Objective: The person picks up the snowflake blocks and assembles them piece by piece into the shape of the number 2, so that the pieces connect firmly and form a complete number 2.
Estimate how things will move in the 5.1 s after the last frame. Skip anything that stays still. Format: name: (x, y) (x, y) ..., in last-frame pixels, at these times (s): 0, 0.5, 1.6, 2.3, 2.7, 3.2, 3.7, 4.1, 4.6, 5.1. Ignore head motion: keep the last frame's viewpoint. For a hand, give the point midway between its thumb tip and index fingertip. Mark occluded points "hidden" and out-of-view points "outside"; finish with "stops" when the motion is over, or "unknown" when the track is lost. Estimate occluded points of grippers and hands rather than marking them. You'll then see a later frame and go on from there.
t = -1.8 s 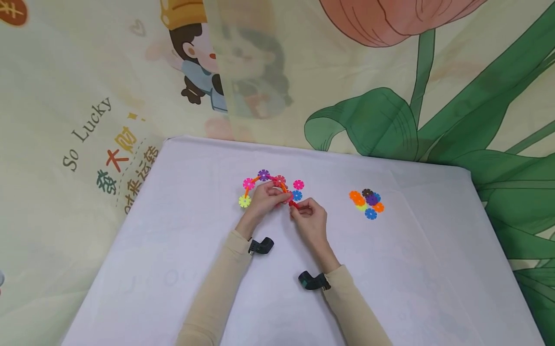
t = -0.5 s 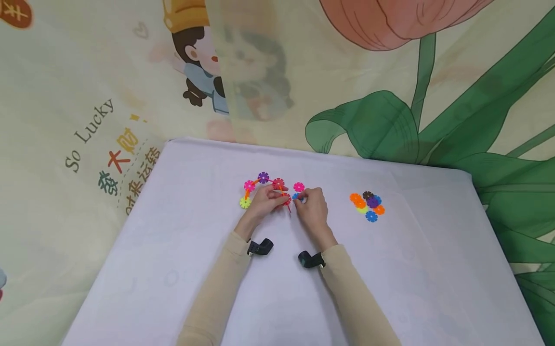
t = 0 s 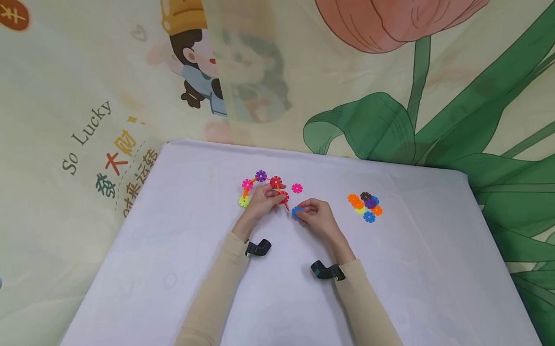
blue snowflake block: (297, 212) (294, 217) (295, 219) (283, 213) (283, 212) (282, 212) (283, 211) (284, 211) stops
pink snowflake block: (297, 188) (297, 188) (297, 188) (297, 188) (298, 190) (299, 201) (290, 222) stops
right hand: (296, 212) (293, 216) (294, 217) (300, 192) (300, 192) (296, 201) (288, 227) stops

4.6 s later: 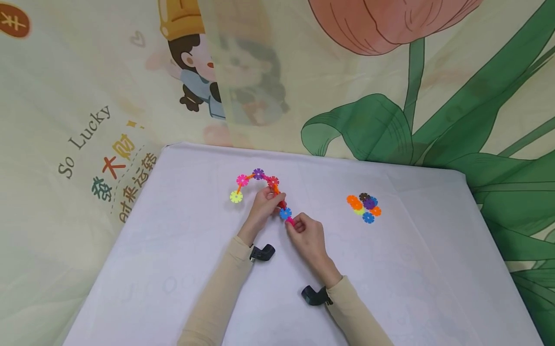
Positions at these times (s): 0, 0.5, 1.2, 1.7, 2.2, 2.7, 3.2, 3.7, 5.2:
multicolored snowflake block chain: (273, 182) (275, 182) (274, 181) (285, 178) (290, 175) (298, 179) (296, 178) (291, 176) (286, 175)
red snowflake block: (284, 207) (286, 207) (287, 204) (294, 201) stops
blue snowflake block: (285, 213) (287, 215) (287, 212) (295, 210) stops
orange snowflake block: (352, 200) (352, 200) (352, 200) (352, 200) (352, 200) (352, 200) (354, 200) (348, 195) (298, 228)
left hand: (282, 195) (284, 196) (285, 195) (293, 201) (295, 204) (295, 207) stops
right hand: (287, 226) (288, 226) (288, 223) (294, 221) (295, 221) (294, 224) (352, 198) (345, 196) (299, 228)

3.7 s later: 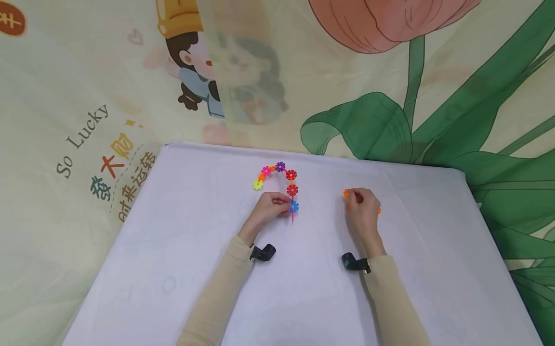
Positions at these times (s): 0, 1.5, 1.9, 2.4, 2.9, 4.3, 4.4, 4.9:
multicolored snowflake block chain: (290, 175) (286, 174) (289, 172) (290, 170) (296, 170) (301, 175) (304, 178) (305, 177)
orange snowflake block: (348, 194) (297, 227) (299, 225) (300, 224) (302, 225) (296, 221) (295, 221) (291, 219)
orange snowflake block: (349, 207) (349, 207) (349, 207) (349, 207) (349, 207) (309, 221) (307, 220) (301, 218)
left hand: (291, 205) (291, 207) (294, 207) (296, 206) (301, 209) (298, 203) stops
right hand: (345, 195) (299, 227) (301, 225) (302, 223) (304, 223) (311, 221) (310, 219) (304, 217)

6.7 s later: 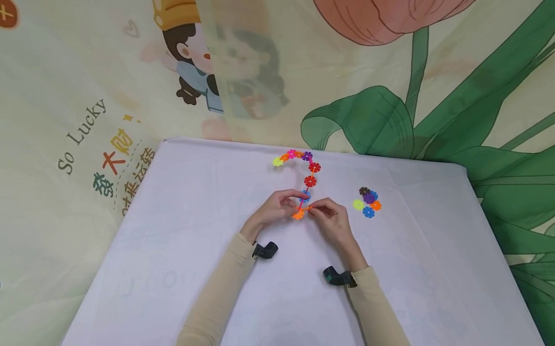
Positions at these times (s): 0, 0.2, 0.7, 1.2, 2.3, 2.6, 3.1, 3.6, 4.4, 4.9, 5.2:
yellow snowflake block: (358, 205) (358, 205) (358, 205) (358, 205) (358, 205) (359, 204) (337, 204) (320, 204) (316, 212) (319, 206) (318, 206)
purple snowflake block: (369, 198) (369, 198) (369, 198) (369, 198) (369, 198) (369, 198) (369, 198) (369, 198) (369, 198) (371, 197) (343, 198)
right hand: (309, 208) (311, 209) (312, 210) (313, 210) (315, 209) (353, 200) (337, 200) (320, 201) (317, 209) (370, 197) (344, 199)

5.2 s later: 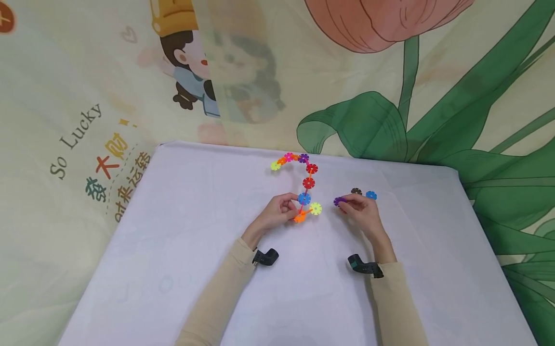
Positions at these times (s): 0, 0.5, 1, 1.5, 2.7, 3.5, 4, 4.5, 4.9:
blue snowflake block: (304, 199) (306, 200) (305, 199) (302, 196) (296, 194) stops
pink snowflake block: (302, 209) (302, 210) (301, 207) (298, 205) (292, 200) stops
orange snowflake block: (299, 218) (300, 219) (297, 216) (297, 214) (289, 204) stops
orange snowflake block: (307, 213) (308, 215) (304, 213) (303, 212) (296, 205) stops
yellow snowflake block: (315, 209) (316, 211) (313, 210) (311, 208) (304, 205) (304, 205) (306, 206) (304, 205) (302, 202)
purple snowflake block: (339, 201) (326, 207) (321, 206) (320, 206) (313, 203) stops
brown snowflake block: (356, 191) (356, 191) (356, 191) (356, 191) (354, 190) (325, 201) (322, 202) stops
right hand: (339, 202) (324, 208) (320, 206) (318, 206) (345, 191) (327, 197) (324, 200) (322, 199) (362, 213)

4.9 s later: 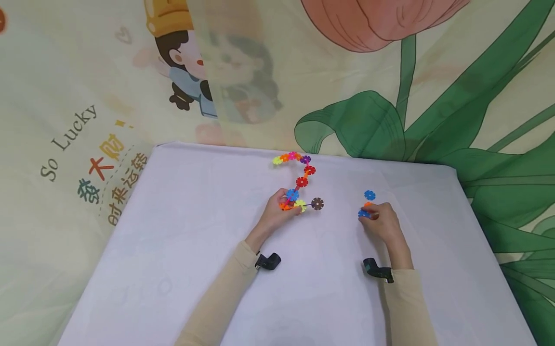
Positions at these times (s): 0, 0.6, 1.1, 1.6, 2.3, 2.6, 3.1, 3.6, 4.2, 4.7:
blue snowflake block: (364, 213) (332, 206) (326, 206) stops
orange snowflake block: (369, 205) (369, 205) (369, 205) (362, 205) (353, 205) (339, 204) (338, 206) (334, 206) stops
right hand: (361, 215) (331, 207) (328, 208) (347, 201) (355, 206) (340, 203) (338, 204) (335, 203) stops

